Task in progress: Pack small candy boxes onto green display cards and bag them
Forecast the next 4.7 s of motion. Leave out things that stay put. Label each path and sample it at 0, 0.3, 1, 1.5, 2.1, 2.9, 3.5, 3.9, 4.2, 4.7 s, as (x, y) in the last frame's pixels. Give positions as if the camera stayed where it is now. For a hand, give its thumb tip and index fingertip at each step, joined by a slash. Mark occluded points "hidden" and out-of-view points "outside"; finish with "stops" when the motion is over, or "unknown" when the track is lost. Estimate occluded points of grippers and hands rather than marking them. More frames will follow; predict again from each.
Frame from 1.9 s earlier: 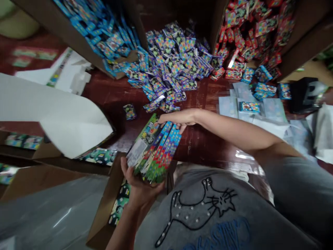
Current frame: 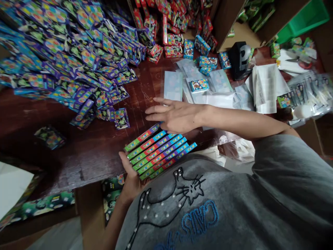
stack of bagged candy packs: hidden hidden (152, 152) (151, 155) (154, 156) (9, 192) (33, 194) outside (19, 188) (44, 176)
bagged green card candy pack: (143, 138) (154, 127) (155, 95) (155, 95) (155, 95) (155, 95) (155, 95) (155, 95) (150, 92) (166, 125)
white display box with lid: (15, 187) (15, 187) (15, 187) (15, 187) (15, 187) (14, 201) (38, 197) outside (34, 188) (57, 179)
purple candy packet: (155, 128) (176, 109) (182, 91) (182, 91) hidden hidden hidden hidden hidden hidden
blue candy box: hidden (161, 121) (170, 90) (170, 90) hidden hidden hidden hidden hidden hidden
right hand: (166, 131)/(164, 132) (168, 111)/(166, 112) (170, 159)/(146, 133) (171, 159)/(147, 135) (173, 160)/(147, 140) (48, 184)/outside (71, 182)/outside (62, 169)/(3, 178) (139, 110)/(122, 79) (187, 120)/(179, 122)

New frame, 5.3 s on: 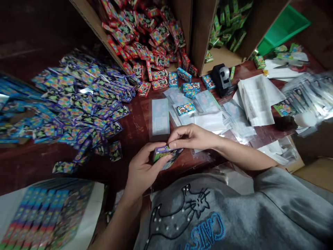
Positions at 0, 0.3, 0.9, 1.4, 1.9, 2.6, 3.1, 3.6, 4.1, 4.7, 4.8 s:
bagged green card candy pack: (165, 156) (160, 158) (154, 164) (163, 163) (168, 156) (157, 159) (142, 170) (147, 173) (149, 172) (148, 162) (147, 164)
purple candy packet: (162, 149) (165, 142) hidden hidden hidden (164, 159) (161, 136) (161, 132) stops
left hand: (169, 156)/(163, 146) (164, 151)/(156, 138) (162, 146)/(151, 132) (165, 154)/(154, 138) (183, 159)/(151, 137) (168, 162)/(145, 141) (152, 171)/(134, 154) (163, 171)/(145, 156) (169, 164)/(161, 146) (162, 161)/(149, 146) (158, 161)/(143, 147)
right hand: (169, 149)/(168, 149) (164, 135)/(168, 137) (165, 137)/(167, 139) (170, 144)/(155, 121) (172, 150)/(153, 126) (166, 152)/(160, 125) (164, 140)/(167, 109) (161, 167)/(158, 135) (169, 158)/(158, 132) (160, 158)/(156, 129) (162, 150)/(165, 121)

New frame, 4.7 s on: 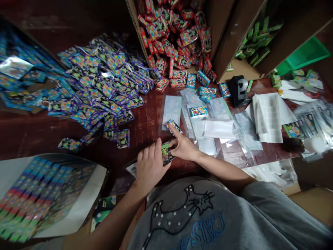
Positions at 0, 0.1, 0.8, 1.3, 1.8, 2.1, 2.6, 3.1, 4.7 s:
bagged green card candy pack: (158, 156) (156, 157) (151, 148) (151, 147) (153, 150) (155, 152) (160, 152) (168, 154) (181, 159)
purple candy packet: (173, 127) (173, 127) (171, 130) (169, 132) (173, 142) (170, 142) (172, 142) hidden hidden
blue candy box: hidden (166, 148) (180, 128) (178, 133) (185, 141) (178, 141) (178, 144) (178, 109) hidden
left hand: (167, 157)/(158, 140) (163, 156)/(152, 140) (161, 153)/(150, 134) (162, 151)/(148, 132) (162, 156)/(152, 136) (163, 158)/(155, 137) (168, 157)/(159, 137) (169, 143)/(160, 128) (167, 149)/(168, 147)
right hand: (167, 153)/(168, 125) (171, 146)/(177, 119) (184, 137)/(164, 116) (176, 136)/(162, 115) (182, 150)/(162, 125) (178, 146)/(155, 125) (178, 156)/(160, 124) (178, 117)/(195, 89) (187, 149)/(197, 125)

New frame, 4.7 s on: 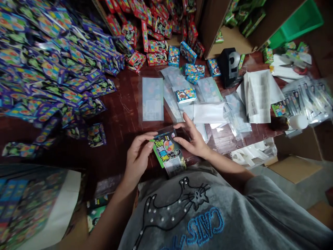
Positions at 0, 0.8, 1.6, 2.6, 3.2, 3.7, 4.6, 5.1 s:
bagged green card candy pack: (168, 151) (170, 153) (173, 152) (174, 154) (169, 157) (109, 175) (71, 202) (45, 219)
green display card in clear bag: (152, 99) (152, 99) (152, 99) (152, 99) (152, 99) (152, 99) (152, 99) (145, 109)
white-backed card in clear bag: (174, 103) (174, 103) (174, 103) (174, 103) hidden hidden (169, 113) (162, 106)
left hand: (151, 143)/(152, 140) (156, 135)/(155, 135) (162, 138)/(163, 137) (166, 137)/(167, 135) (159, 140)/(161, 139) (101, 183)/(104, 172) unknown
right hand: (174, 140)/(183, 112) (168, 134)/(177, 103) (179, 131)/(178, 127) (175, 134)/(175, 133) (169, 136)/(166, 133) (100, 165)/(59, 151) (160, 130)/(155, 124) (167, 134)/(163, 125)

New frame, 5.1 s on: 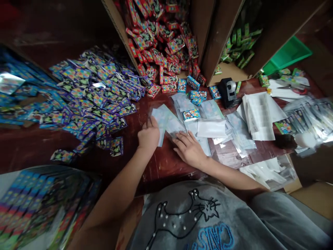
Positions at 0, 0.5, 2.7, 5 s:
green display card in clear bag: (158, 126) (140, 187) (155, 158) (155, 158)
white-backed card in clear bag: (172, 123) (165, 118) stops
purple candy packet: hidden hidden (122, 151) (163, 138)
blue candy box: (191, 115) (191, 115) (188, 113) (149, 137)
left hand: (155, 126)/(154, 117) (132, 205)/(134, 187) (122, 156)/(120, 143) (156, 138)/(152, 123)
right hand: (175, 148)/(172, 140) (152, 162)/(145, 156) (183, 117)/(190, 108) unknown

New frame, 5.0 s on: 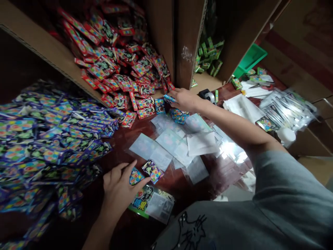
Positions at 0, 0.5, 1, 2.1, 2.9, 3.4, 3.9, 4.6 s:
green display card in clear bag: (152, 203) (152, 203) (152, 203) (152, 203) (152, 203) (152, 201) (153, 219) (145, 224)
purple candy packet: (153, 171) (153, 171) (153, 171) (153, 171) (155, 168) (150, 172) (144, 165) hidden
blue candy box: (136, 177) (135, 171) (135, 171) (132, 170) (132, 171) (133, 171) (132, 171) (162, 203)
red candy box: hidden (147, 103) (147, 115) (162, 152) (160, 159) hidden hidden (160, 162)
green candy box: hidden hidden hidden (192, 116) (170, 148) (171, 145) stops
left hand: (145, 175)/(135, 159) (151, 120)/(151, 112) (149, 119)/(149, 113) (133, 181)/(132, 157) (163, 175)/(147, 143) (150, 227)/(161, 197) (156, 231)/(150, 205) (158, 229)/(138, 212)

